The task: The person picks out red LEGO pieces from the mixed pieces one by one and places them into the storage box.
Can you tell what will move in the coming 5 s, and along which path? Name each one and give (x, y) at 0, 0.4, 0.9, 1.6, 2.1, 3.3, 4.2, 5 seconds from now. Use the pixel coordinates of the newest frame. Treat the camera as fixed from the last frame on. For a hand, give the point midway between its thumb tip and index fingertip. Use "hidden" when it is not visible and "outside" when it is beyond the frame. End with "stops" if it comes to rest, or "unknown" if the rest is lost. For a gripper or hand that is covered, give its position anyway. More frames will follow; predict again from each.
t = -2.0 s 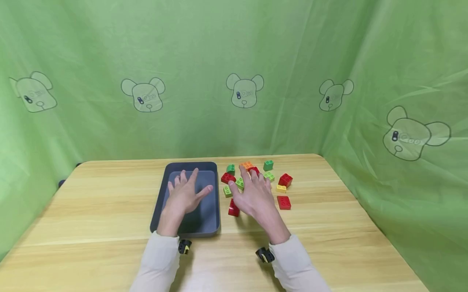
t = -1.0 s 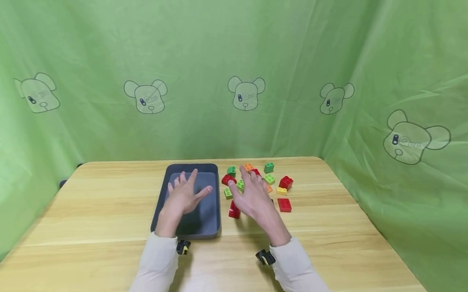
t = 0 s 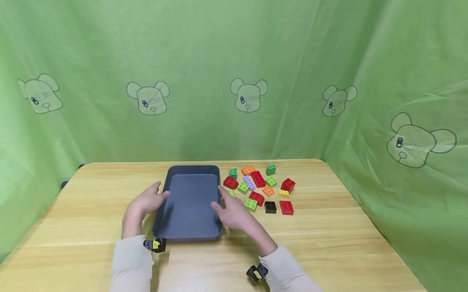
left hand: (177, 185) (176, 191) stops
right hand: (228, 191) (229, 200) (229, 201) (229, 202) (229, 202) (229, 203) (233, 177) (237, 173)

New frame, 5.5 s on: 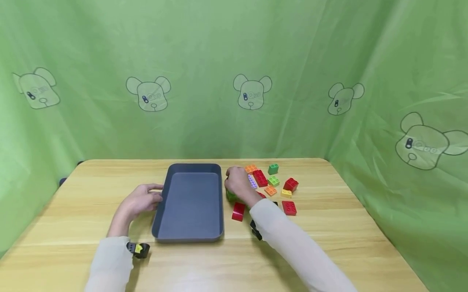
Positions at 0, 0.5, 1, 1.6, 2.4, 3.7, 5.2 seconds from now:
red LEGO brick: (227, 182) (227, 181) (227, 181) (227, 181) (225, 179) (204, 173) (202, 179)
right hand: (239, 177) (240, 180) (240, 179) (240, 179) (239, 178) (217, 174) (216, 179)

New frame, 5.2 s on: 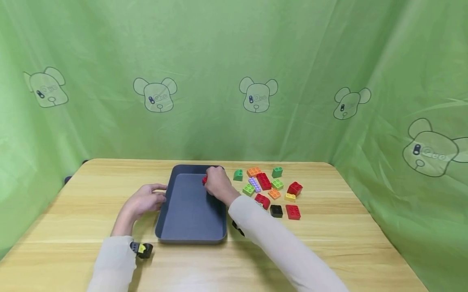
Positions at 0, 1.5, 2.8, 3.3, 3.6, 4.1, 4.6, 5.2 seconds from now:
right hand: (220, 181) (221, 180) (281, 155) (299, 162) (303, 170) (305, 180) (304, 184) (305, 185)

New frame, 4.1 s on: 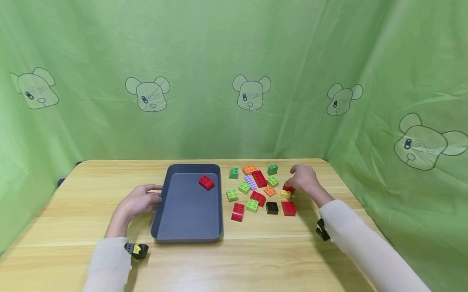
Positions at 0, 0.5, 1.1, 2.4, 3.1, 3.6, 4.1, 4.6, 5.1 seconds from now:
tall square red LEGO brick: (289, 187) (288, 185) (288, 184) (262, 163) (212, 167) (189, 167) (180, 169) (178, 173) (178, 177)
right hand: (300, 177) (299, 181) (300, 181) (272, 164) (225, 166) (201, 167) (194, 171) stops

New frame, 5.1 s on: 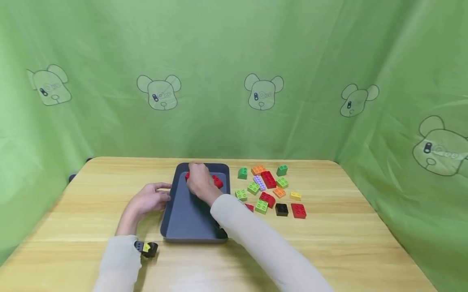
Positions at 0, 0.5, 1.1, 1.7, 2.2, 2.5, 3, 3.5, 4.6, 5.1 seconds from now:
right hand: (202, 174) (201, 174) (201, 176) (203, 174) (214, 164) (235, 156) (274, 163) (282, 173) (277, 177) (278, 175)

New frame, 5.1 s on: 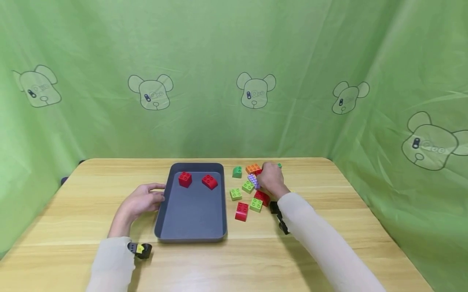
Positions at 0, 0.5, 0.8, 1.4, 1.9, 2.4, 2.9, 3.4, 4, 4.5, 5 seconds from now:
long red LEGO brick: (260, 174) (256, 168) (248, 165) (216, 170) (194, 190) (184, 192) (181, 193) (179, 196) stops
right hand: (272, 173) (268, 167) (259, 166) (230, 170) (209, 182) (202, 189) (200, 192) (197, 195) stops

